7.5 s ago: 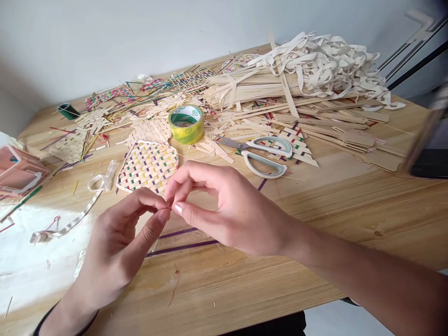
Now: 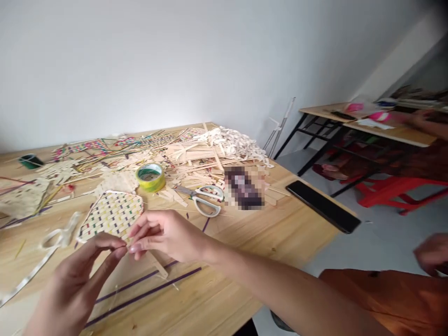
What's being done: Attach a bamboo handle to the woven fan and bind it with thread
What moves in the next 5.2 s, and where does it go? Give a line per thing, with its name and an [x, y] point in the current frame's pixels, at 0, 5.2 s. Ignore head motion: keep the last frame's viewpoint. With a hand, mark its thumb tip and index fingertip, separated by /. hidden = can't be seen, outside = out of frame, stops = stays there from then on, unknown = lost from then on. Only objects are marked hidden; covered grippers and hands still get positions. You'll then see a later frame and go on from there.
thin red thread: [128, 247] [125, 257]
right hand: [120, 264]/[130, 241] [117, 280]/[130, 266]

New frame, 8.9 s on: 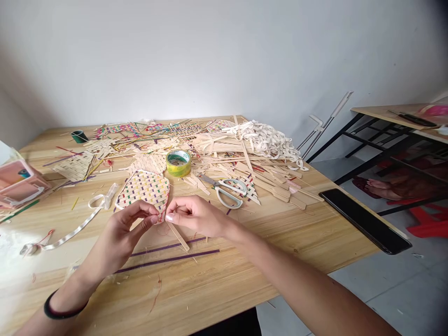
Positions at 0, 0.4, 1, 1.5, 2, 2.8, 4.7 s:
left hand: [161, 216]/[159, 220] [161, 216]/[160, 220] [161, 218]/[162, 221] [160, 218]/[161, 222] [159, 218]/[160, 225] [162, 225]/[159, 227] unknown
right hand: [157, 223]/[168, 223] [157, 224]/[168, 224] [157, 225]/[167, 224] [156, 226]/[167, 225] [158, 227]/[168, 227] [155, 235]/[163, 227] [156, 225]/[162, 219]

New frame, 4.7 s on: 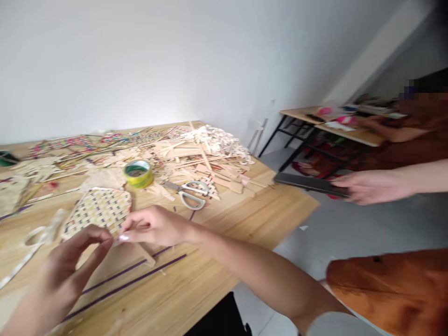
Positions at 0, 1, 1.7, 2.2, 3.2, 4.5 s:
right hand: [108, 251]/[118, 242] [118, 241]/[123, 244] [118, 242]/[123, 245] [116, 243]/[123, 245] [117, 245]/[123, 247] [116, 252]/[124, 251]

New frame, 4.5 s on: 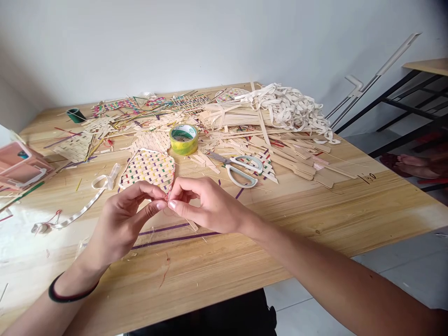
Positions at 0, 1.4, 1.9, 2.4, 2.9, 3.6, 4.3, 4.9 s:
thin red thread: [168, 202] hidden [161, 195] [164, 201] [167, 203] [167, 200] stops

